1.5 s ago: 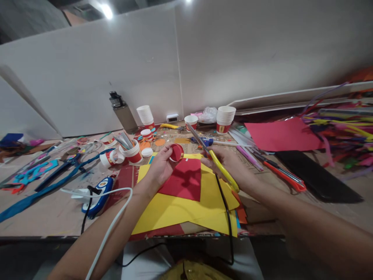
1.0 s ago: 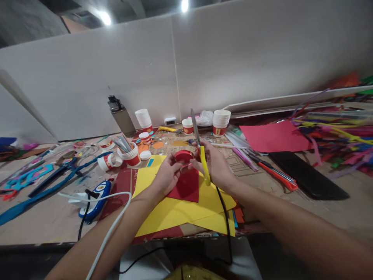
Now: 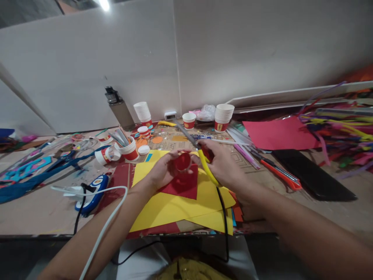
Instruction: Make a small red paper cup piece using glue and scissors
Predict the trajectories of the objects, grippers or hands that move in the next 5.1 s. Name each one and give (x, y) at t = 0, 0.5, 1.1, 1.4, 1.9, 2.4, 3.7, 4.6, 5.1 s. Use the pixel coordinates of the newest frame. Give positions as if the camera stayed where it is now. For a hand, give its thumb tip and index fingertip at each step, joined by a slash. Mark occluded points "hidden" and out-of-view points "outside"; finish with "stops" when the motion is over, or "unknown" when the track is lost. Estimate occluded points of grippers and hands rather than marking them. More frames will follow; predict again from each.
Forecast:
small red paper cup piece: (183, 162) (165, 145) (163, 145) (163, 146) (165, 144) (167, 144) stops
scissors with yellow and red handles: (199, 151) (202, 153) (198, 160) (197, 162) (196, 164) stops
left hand: (180, 154)/(188, 150) (160, 145)/(165, 134) (158, 142)/(163, 131) (159, 143)/(164, 132) (165, 144)/(169, 134) (165, 144)/(172, 134) (166, 144)/(173, 135) (168, 145)/(174, 136) (170, 145)/(174, 137)
right hand: (196, 158)/(193, 146) (195, 160)/(193, 155) (191, 169)/(200, 171) (190, 171)/(200, 173) (190, 171)/(197, 176) (190, 170)/(199, 176) (190, 170)/(201, 176) (192, 172)/(201, 177) (195, 174)/(200, 178)

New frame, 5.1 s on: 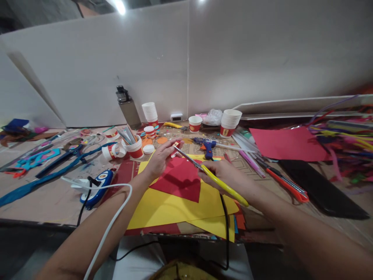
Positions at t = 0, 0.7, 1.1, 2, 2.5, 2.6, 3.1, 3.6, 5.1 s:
left hand: (176, 146)/(181, 138) (172, 147)/(179, 137) (171, 148)/(179, 138) (173, 149)/(181, 140) (174, 149)/(181, 140) (174, 149)/(181, 140) (174, 149)/(181, 140) (174, 150)/(182, 140) (174, 144)/(173, 141)
right hand: (200, 176)/(204, 182) (196, 177)/(198, 177) (196, 173)/(205, 179) (197, 171)/(207, 180) stops

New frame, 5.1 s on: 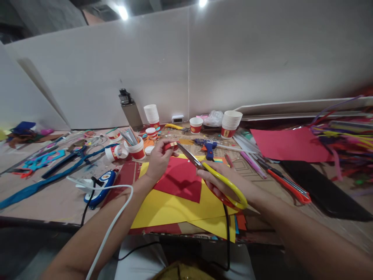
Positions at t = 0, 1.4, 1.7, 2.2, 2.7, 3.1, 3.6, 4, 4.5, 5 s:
small red paper cup piece: (170, 146) (171, 153) (172, 153) (171, 152) (172, 153) (174, 154) stops
left hand: (175, 145)/(173, 142) (174, 144)/(173, 146) (175, 146)/(175, 146) (173, 144)/(172, 146) (174, 146)/(174, 147) (177, 147)/(177, 148) stops
right hand: (196, 170)/(205, 178) (204, 168)/(200, 156) (203, 168)/(199, 160) (205, 169)/(200, 162) (210, 170)/(202, 158) (211, 168)/(202, 156) stops

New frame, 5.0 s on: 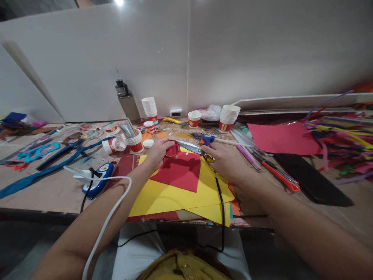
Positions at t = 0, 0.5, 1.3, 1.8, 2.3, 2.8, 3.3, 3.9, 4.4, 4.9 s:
small red paper cup piece: (173, 149) (173, 149) (180, 147) (190, 150) (191, 156) (180, 147) (171, 141) stops
scissors with yellow and red handles: (203, 153) (204, 154) (209, 143) (212, 146) (211, 148) (215, 148) (208, 155) (203, 162) stops
left hand: (176, 142)/(176, 142) (177, 142)/(178, 143) (182, 144)/(178, 142) (194, 151)/(190, 144) (196, 159)/(193, 155) (187, 146)/(187, 143) (173, 138)/(174, 135) stops
right hand: (208, 158)/(201, 149) (210, 159)/(202, 150) (205, 151)/(204, 140) (196, 158)/(202, 142) (199, 161)/(200, 144) (206, 159)/(202, 140) (201, 160)/(200, 161) (198, 165)/(205, 175) stops

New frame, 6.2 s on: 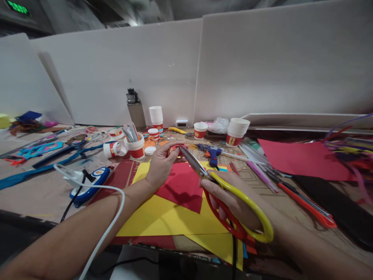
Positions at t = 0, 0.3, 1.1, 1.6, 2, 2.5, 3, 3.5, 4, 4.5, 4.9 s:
left hand: (180, 147)/(183, 143) (180, 147)/(183, 143) (180, 148)/(184, 143) (180, 147)/(183, 143) (180, 147)/(183, 143) (180, 148)/(183, 143) (180, 147)/(184, 143) (180, 147)/(183, 143) (180, 147)/(184, 142) (180, 146)/(183, 142) (174, 142)/(175, 139)
right hand: (201, 179)/(212, 198) (201, 179)/(213, 198) (199, 180)/(214, 198) (200, 180)/(209, 194) (201, 179)/(211, 196) (203, 178)/(213, 198) (205, 176)/(210, 197) (203, 178)/(212, 204) (205, 177)/(205, 196) (202, 178)/(208, 197) (211, 175)/(214, 198)

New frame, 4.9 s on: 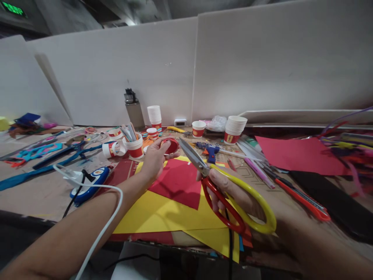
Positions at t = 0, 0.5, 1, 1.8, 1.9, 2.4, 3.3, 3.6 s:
small red paper cup piece: (170, 146) (172, 151) stops
scissors with yellow and red handles: (207, 170) (209, 161) stops
left hand: (172, 141)/(173, 138) (176, 144)/(176, 144) (178, 146)/(176, 145) (180, 150)/(180, 148) (180, 150)/(180, 148) (180, 149)/(179, 147) (176, 145)/(177, 145) (176, 145)/(176, 145)
right hand: (207, 172)/(210, 194) (211, 170)/(203, 154) (211, 173)/(203, 157) (212, 170)/(203, 156) (212, 170)/(203, 155) (211, 170)/(202, 155) (212, 169)/(203, 155) (214, 169)/(205, 156)

